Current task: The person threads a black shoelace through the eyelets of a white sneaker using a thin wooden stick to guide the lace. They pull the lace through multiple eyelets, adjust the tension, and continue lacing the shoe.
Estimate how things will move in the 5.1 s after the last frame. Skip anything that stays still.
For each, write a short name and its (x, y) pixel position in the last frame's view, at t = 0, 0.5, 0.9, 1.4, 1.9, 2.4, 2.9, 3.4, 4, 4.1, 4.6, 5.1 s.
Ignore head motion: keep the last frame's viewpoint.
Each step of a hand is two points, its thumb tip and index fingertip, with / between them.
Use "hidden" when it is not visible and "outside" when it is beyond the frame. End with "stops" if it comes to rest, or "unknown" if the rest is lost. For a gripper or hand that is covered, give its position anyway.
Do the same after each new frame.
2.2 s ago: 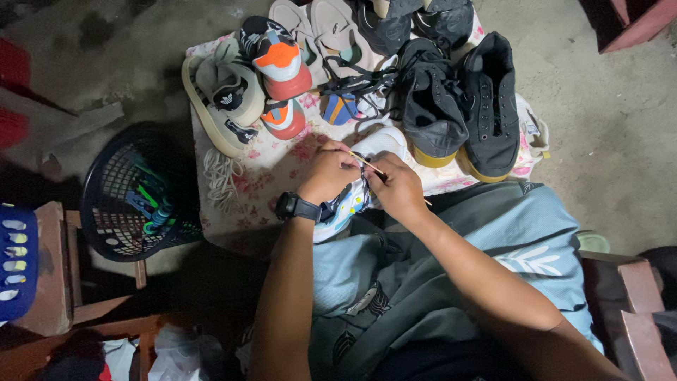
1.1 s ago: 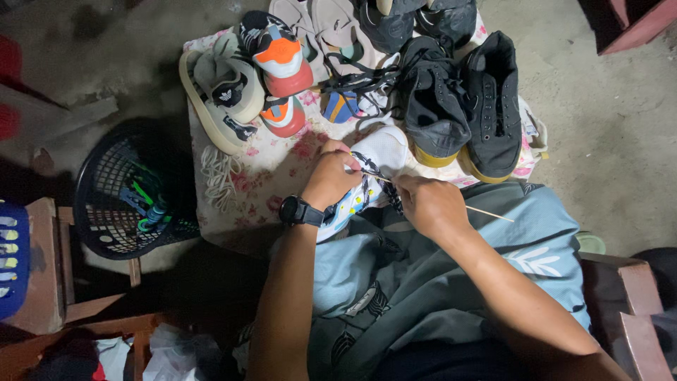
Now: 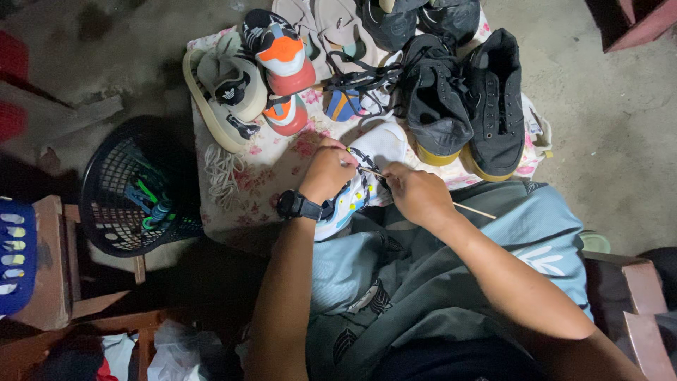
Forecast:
thin wooden stick: (425, 192) (429, 188) (380, 170) (399, 188) (375, 170) (423, 181) (371, 163) (371, 165) (421, 183) (423, 183) (429, 188) (432, 190)
right hand: (391, 180)/(387, 173) (391, 180)/(384, 173) (387, 177)/(381, 173) (385, 173)/(376, 173) (376, 171)/(369, 170) (374, 166)/(369, 161) (373, 168)/(369, 168) (377, 166)/(373, 165) (374, 168)/(374, 165) (373, 168)/(374, 164) (378, 174)/(378, 169) (385, 178)/(382, 172)

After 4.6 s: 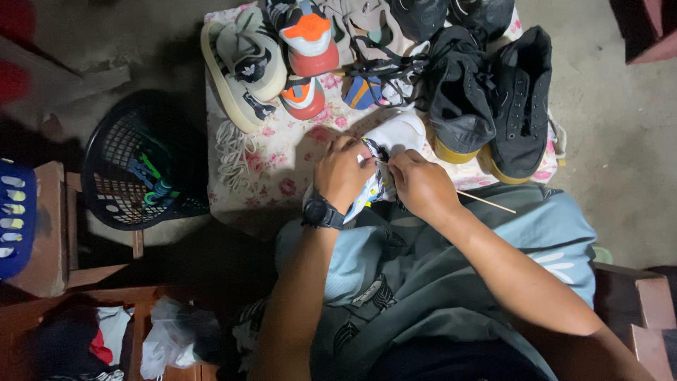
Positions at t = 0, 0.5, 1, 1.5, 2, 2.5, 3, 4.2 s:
thin wooden stick: (444, 186) (447, 188) (448, 188) (444, 188) (429, 193) (442, 184) (437, 179) (459, 190)
black patterned shoelace: (380, 156) (386, 158) (389, 155) (392, 153) (388, 151) (388, 151) (384, 151) (418, 135)
left hand: (372, 161)/(366, 154) (370, 160)/(365, 156) (368, 163)/(365, 158) (367, 160)/(365, 156) (363, 158)/(360, 151) (363, 158)/(364, 153) (365, 158)/(365, 153) (296, 136)/(289, 129)
right hand: (393, 168)/(393, 163) (399, 172)/(397, 167) (400, 170)/(398, 166) (398, 168)/(394, 162) (394, 167)/(391, 164) (396, 170)/(393, 161) (392, 170)/(385, 161) (411, 165)/(407, 150)

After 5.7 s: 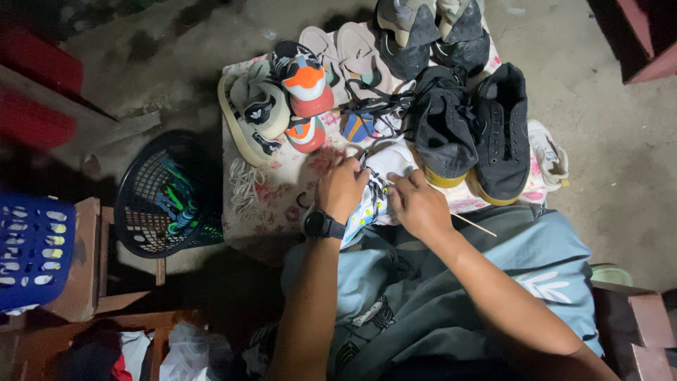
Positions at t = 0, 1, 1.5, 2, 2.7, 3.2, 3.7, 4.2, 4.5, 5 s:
white and blue sneaker: (373, 188) (328, 204) stops
thin wooden stick: (446, 211) (408, 241) (376, 247) (381, 255) (391, 270) (395, 265) (386, 274) (395, 263) stops
black patterned shoelace: (369, 171) (337, 180) (360, 178) stops
left hand: (368, 170)/(357, 171) (311, 189)/(308, 185) (271, 195)/(272, 184) (276, 201)/(289, 196) (291, 196)/(295, 189) (292, 194)/(296, 187) (293, 191)/(297, 184) (291, 186)/(295, 181) (299, 180)/(303, 166) (289, 192)/(296, 186)
right hand: (391, 192)/(390, 178) (372, 230)/(384, 215) (360, 257)/(354, 247) (358, 293)/(358, 266) (352, 290)/(347, 264) (358, 290)/(355, 266) (356, 291)/(346, 267) (359, 281)/(356, 258) (367, 281)/(365, 250) (360, 281)/(357, 263)

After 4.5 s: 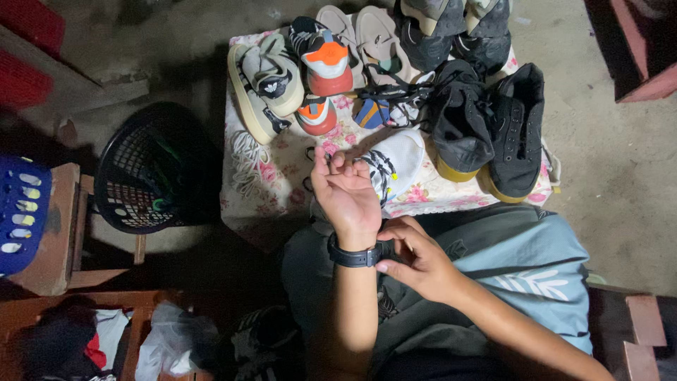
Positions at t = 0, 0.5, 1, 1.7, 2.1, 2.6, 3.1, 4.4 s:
white and blue sneaker: (385, 167) (385, 167) (385, 167) (385, 167) (385, 167) (385, 185) (376, 183) (370, 190)
thin wooden stick: (411, 252) (413, 254) (397, 261) (436, 246) (419, 232) (404, 218) (399, 205) (587, 231)
black patterned shoelace: (377, 165) (377, 165) (377, 165) (377, 165) (377, 165) (377, 165) (385, 185) (465, 177)
left hand: (316, 162)/(321, 148) (306, 173)/(313, 167) (341, 140)/(347, 124) (442, 174)/(440, 165) (431, 209)/(437, 199) (357, 179)/(350, 163) (352, 175)/(347, 168) (349, 191)/(348, 182)
right hand: (379, 269)/(378, 238) (374, 268)/(373, 250) (380, 246)/(393, 227) (417, 233)/(412, 224) (437, 218)/(433, 203) (392, 227)/(396, 214) (386, 213)/(395, 204) (614, 210)/(622, 181)

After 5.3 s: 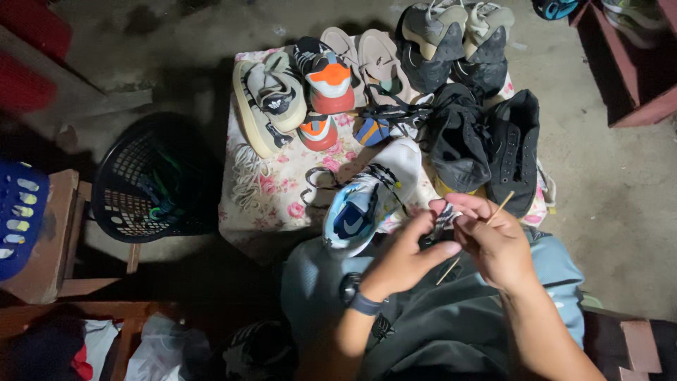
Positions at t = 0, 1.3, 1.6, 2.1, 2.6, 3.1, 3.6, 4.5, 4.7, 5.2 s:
thin wooden stick: (475, 238) (481, 269) (481, 251) (481, 222) (562, 226) hidden hidden (413, 235) (423, 230) (412, 233)
black patterned shoelace: (440, 215) (460, 219) (461, 223) (443, 269) (470, 270) (451, 266) (406, 221) (397, 200) (394, 199) (389, 197)
left hand: (448, 244)/(443, 222) (455, 244)/(462, 246) (437, 236)/(438, 243) (391, 225)/(364, 199) (361, 202)/(373, 172) (388, 214)/(388, 196) (337, 213)/(347, 208) (391, 224)/(399, 225) (397, 228)/(394, 214) (390, 234)/(391, 226)
right hand: (463, 217)/(450, 196) (509, 212)/(502, 188) (506, 226)/(499, 204) (456, 220)/(448, 223) (526, 214)/(511, 215) (473, 232)/(466, 225) (482, 233)/(475, 227) (402, 231)/(396, 217) (406, 228)/(403, 217) (400, 236)/(399, 231)

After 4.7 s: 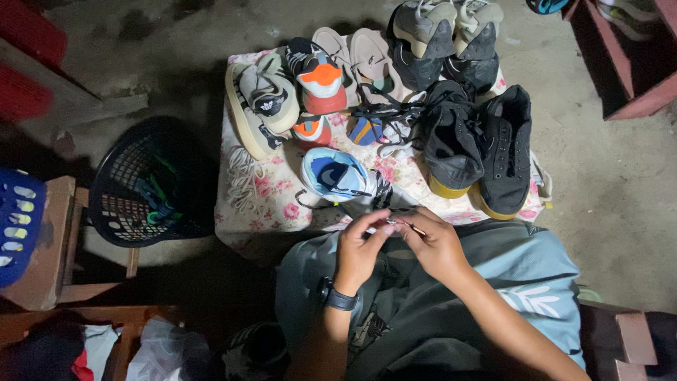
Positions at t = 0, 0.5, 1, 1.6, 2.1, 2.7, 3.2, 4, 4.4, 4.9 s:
thin wooden stick: (417, 230) (406, 233) (397, 236) (424, 245) (430, 246) (434, 245) (434, 240) (440, 217) (442, 206) (438, 207)
black patterned shoelace: (381, 199) (381, 198) (377, 204) (378, 203) (378, 204) (377, 206) (378, 199) (369, 191) stops
left hand: (391, 227)/(388, 214) (385, 234)/(386, 226) (361, 238)/(360, 233) (363, 237)/(366, 230) (364, 236)/(368, 227) (365, 229)/(364, 218) (353, 194)/(342, 162) (355, 220)/(358, 215) (360, 214)/(357, 210) (359, 215)/(357, 210)
right hand: (400, 228)/(396, 217) (394, 236)/(394, 230) (383, 245)/(382, 228) (390, 242)/(378, 227) (394, 244)/(382, 231) (381, 233)/(376, 225) (378, 225)/(375, 219) (380, 211)/(377, 205) (381, 216)/(379, 209) (382, 223)/(374, 214)

